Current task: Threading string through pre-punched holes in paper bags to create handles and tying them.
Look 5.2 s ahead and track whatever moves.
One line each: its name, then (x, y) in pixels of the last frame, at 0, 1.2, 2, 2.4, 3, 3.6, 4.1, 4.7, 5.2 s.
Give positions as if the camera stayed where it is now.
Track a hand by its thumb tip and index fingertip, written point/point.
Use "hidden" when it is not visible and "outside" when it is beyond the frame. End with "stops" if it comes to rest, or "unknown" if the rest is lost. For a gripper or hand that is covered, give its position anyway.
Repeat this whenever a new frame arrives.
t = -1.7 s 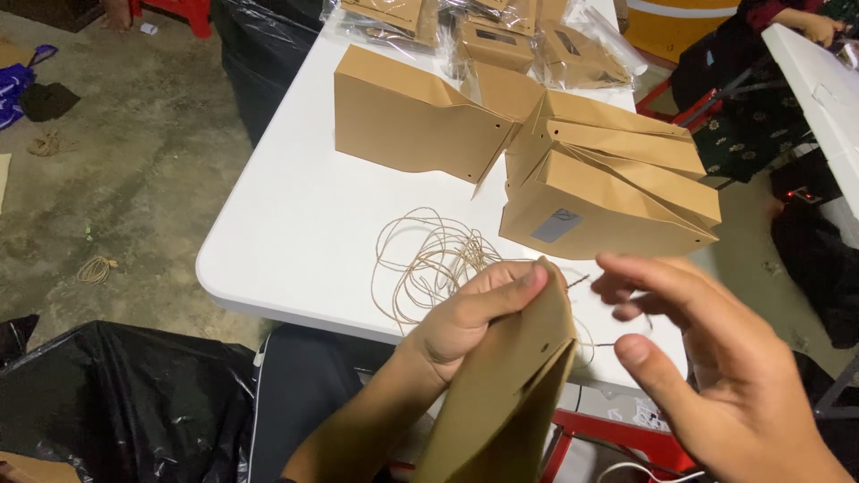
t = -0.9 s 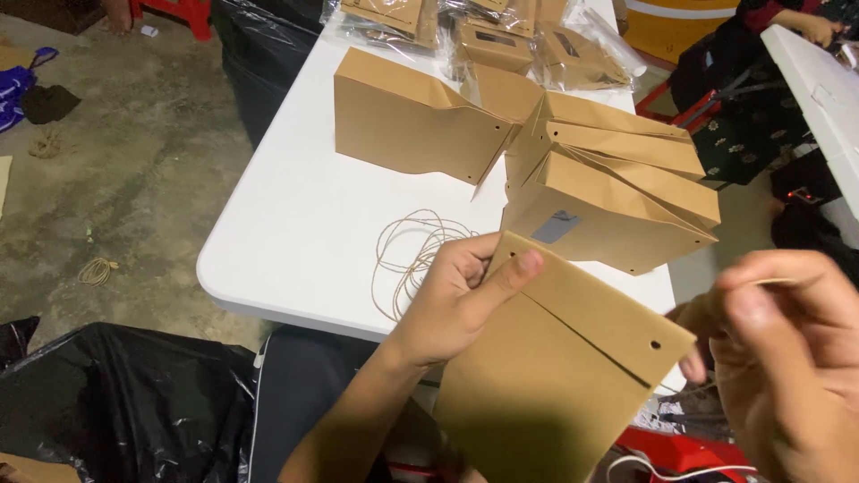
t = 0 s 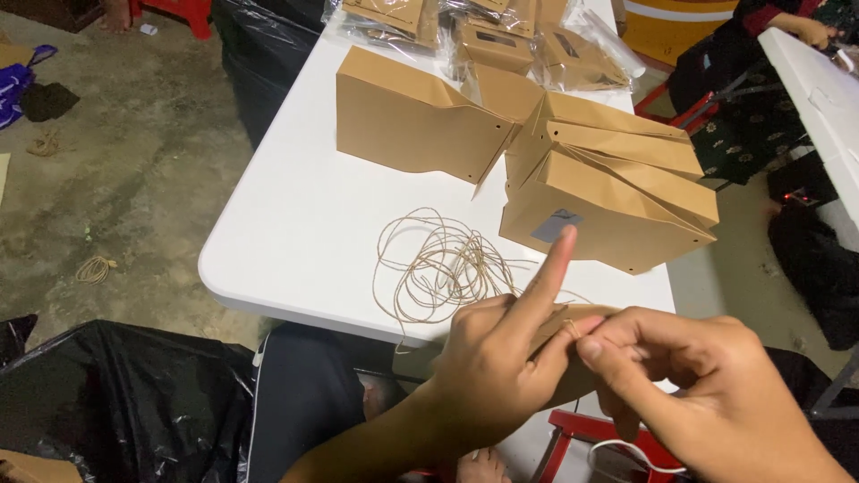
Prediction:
brown kraft paper bag: (564, 362) (435, 391) (440, 385) (566, 414) (531, 409) (517, 381) (535, 383) (541, 382) (539, 395)
length of tan twine: (572, 330) (603, 346) (593, 349) (589, 394) (649, 292) (486, 247) (502, 255) (500, 254) (552, 283)
left hand: (588, 316)/(565, 245) (596, 342)/(602, 315) (594, 336)/(596, 312) (602, 374)/(607, 371) (528, 316)/(538, 315) (521, 249)/(543, 257) (534, 253)/(555, 258) (538, 253)/(556, 256) (551, 262)/(575, 275)
right hand: (586, 349)/(588, 390) (607, 361)/(605, 410) (609, 367)/(617, 378) (661, 317)/(636, 292) (784, 305)/(768, 308) (723, 349)/(701, 285) (661, 334)/(649, 320) (660, 335)/(652, 324) (649, 337)/(643, 335)

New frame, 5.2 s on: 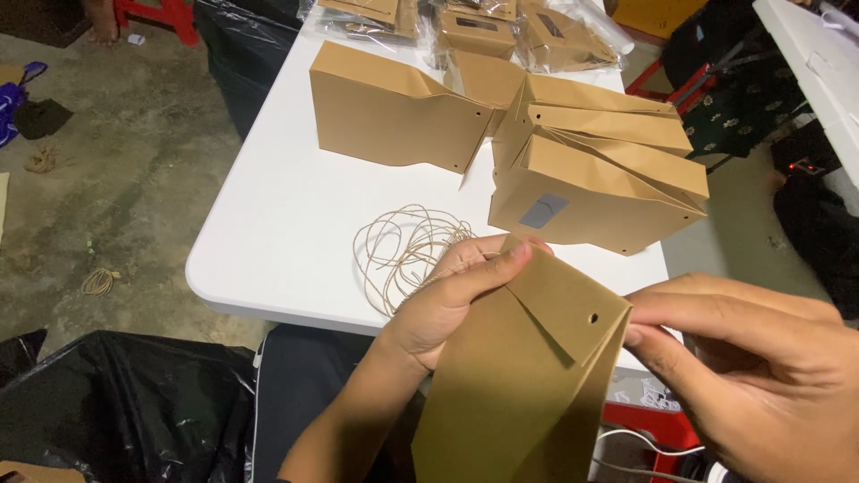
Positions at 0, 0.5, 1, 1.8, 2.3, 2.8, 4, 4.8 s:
brown kraft paper bag: (517, 382) (516, 385) (520, 380) (491, 326) (456, 306) (574, 382) (497, 316) (496, 309)
length of tan twine: (525, 269) (584, 299) (656, 335) (707, 253) (652, 268) (479, 395) (556, 327) (543, 333)
left hand: (523, 249)/(550, 260) (536, 254)/(559, 277) (531, 252)/(558, 267) (448, 200)/(467, 198) (397, 193)/(416, 196) (568, 392)/(572, 381) (454, 247)/(470, 234) (451, 245)/(463, 232)
right hand: (620, 319)/(613, 317) (615, 320)/(616, 318) (635, 367)/(660, 301) outside/(813, 257) (473, 427)/(489, 425) (542, 416)/(506, 315) unknown

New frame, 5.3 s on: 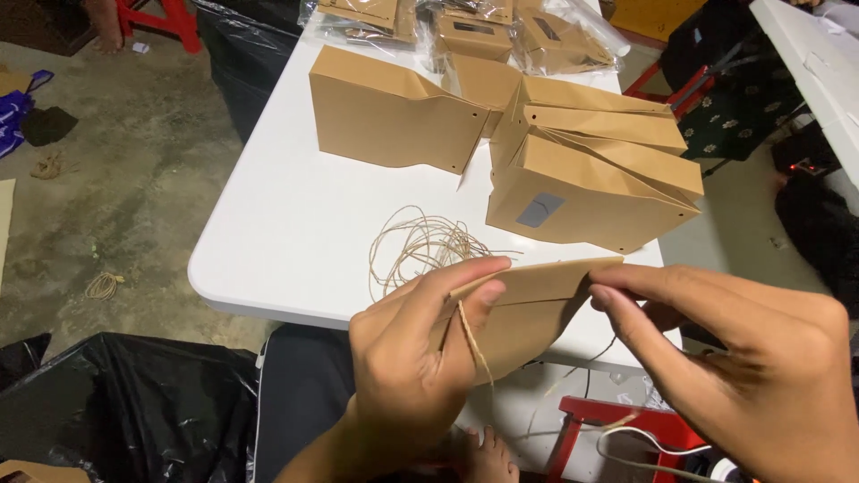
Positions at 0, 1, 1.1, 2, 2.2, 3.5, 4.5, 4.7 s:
brown kraft paper bag: (521, 315) (501, 356) (502, 357) (511, 352) (507, 354) (503, 344) (498, 365) (501, 371)
length of tan twine: (478, 352) (451, 344) (441, 326) (491, 326) (462, 372) (478, 275) (436, 280) (443, 281)
left hand: (489, 287)/(493, 267) (457, 221)/(477, 229) (462, 220)/(481, 228) (458, 212)/(476, 219) (458, 213)/(474, 216) (474, 217)/(490, 222) (482, 227)/(494, 235) (490, 232)/(500, 241)
right hand: (602, 291)/(598, 276) (592, 343)/(617, 277) (592, 330)/(630, 286) (582, 290)/(592, 281) (585, 299)/(579, 284) (590, 307)/(603, 299) (541, 344)/(545, 306) (532, 349)/(545, 318)

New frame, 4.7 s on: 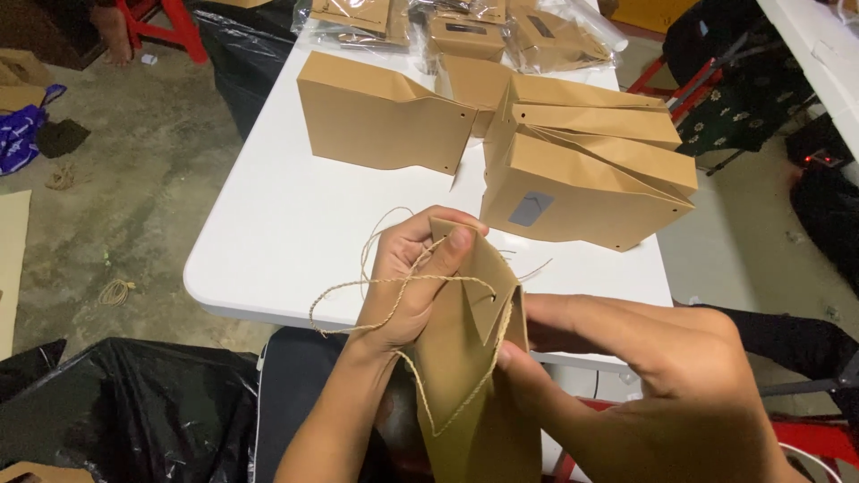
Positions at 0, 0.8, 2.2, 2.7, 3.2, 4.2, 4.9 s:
brown kraft paper bag: (476, 369) (479, 357) (465, 329) (368, 312) (363, 341) (431, 324) (506, 432)
length of tan twine: (419, 279) (438, 311) (457, 293) (405, 274) (425, 294) (440, 352) (504, 352)
left hand: (467, 229)/(480, 238) (456, 225)/(469, 234) (426, 226)/(436, 224) (278, 196)/(293, 193) (311, 194)/(322, 190) (410, 206)/(427, 208) (388, 467)/(461, 332)
right hand: (503, 345)/(515, 315) (545, 344)/(542, 336) (540, 317)/(550, 334) (573, 309)/(547, 307) (610, 418)/(558, 349) (470, 367)/(474, 374) (552, 377)/(544, 371)

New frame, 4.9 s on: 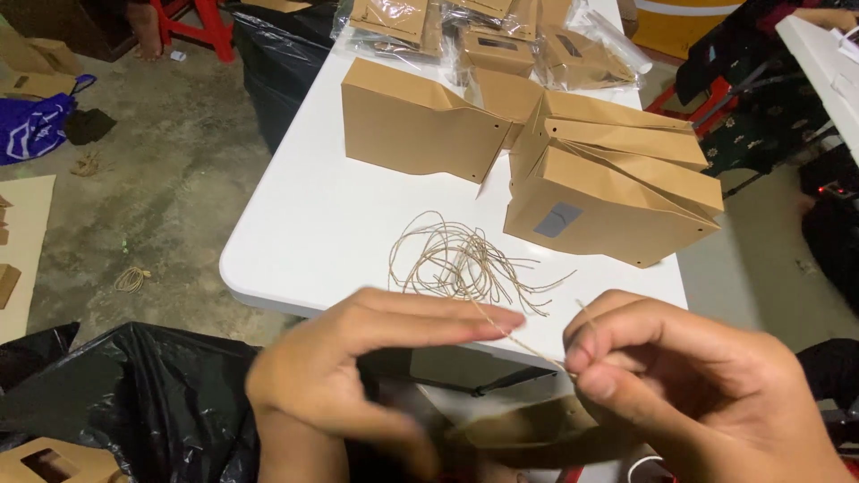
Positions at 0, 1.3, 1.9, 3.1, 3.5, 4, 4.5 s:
brown kraft paper bag: (537, 432) (498, 392) (559, 386) (508, 369) (545, 402) (527, 398) (536, 381)
length of tan twine: (537, 354) (530, 323) (550, 332) (571, 348) (572, 369) (557, 337) (594, 336)
left hand: (432, 454)/(504, 330) (513, 304)/(514, 302) (542, 327)/(547, 328) (557, 361)/(561, 299) (557, 353)/(571, 303) (551, 326)/(584, 299) (491, 315)/(497, 323)
right hand: (584, 380)/(576, 375) (528, 356)/(509, 334) (560, 337)/(568, 324) (592, 361)/(588, 364) (600, 360)/(600, 378) (578, 346)/(586, 345) (634, 347)/(634, 339)

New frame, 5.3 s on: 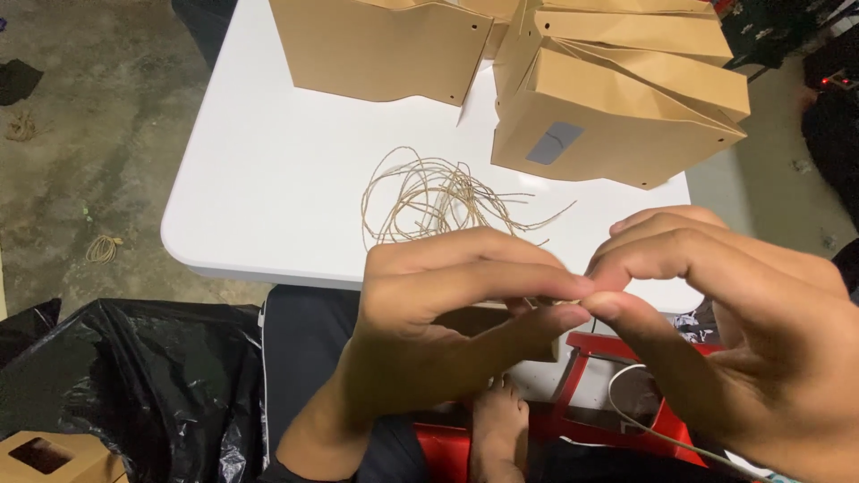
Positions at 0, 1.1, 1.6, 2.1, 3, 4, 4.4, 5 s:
brown kraft paper bag: (494, 333) (516, 393) (421, 399) (465, 440) (490, 343) (482, 324) (471, 323) (503, 333)
length of tan twine: (566, 303) (657, 234) (629, 295) (678, 313) (537, 268) (546, 251) (532, 251) (557, 249)
left hand: (577, 314)/(582, 293) (553, 331)/(561, 353) (542, 319)/(516, 346) (585, 366)/(543, 409) (449, 208)/(458, 173) (418, 210)/(422, 181) (429, 216)/(435, 190) (443, 231)/(448, 205)
right hand: (592, 300)/(598, 294) (750, 219)/(721, 207) (778, 236)/(751, 233) (852, 259)/outside (684, 306)/(655, 321) (631, 287)/(640, 262) (680, 316)/(596, 260) (647, 273)/(644, 237)

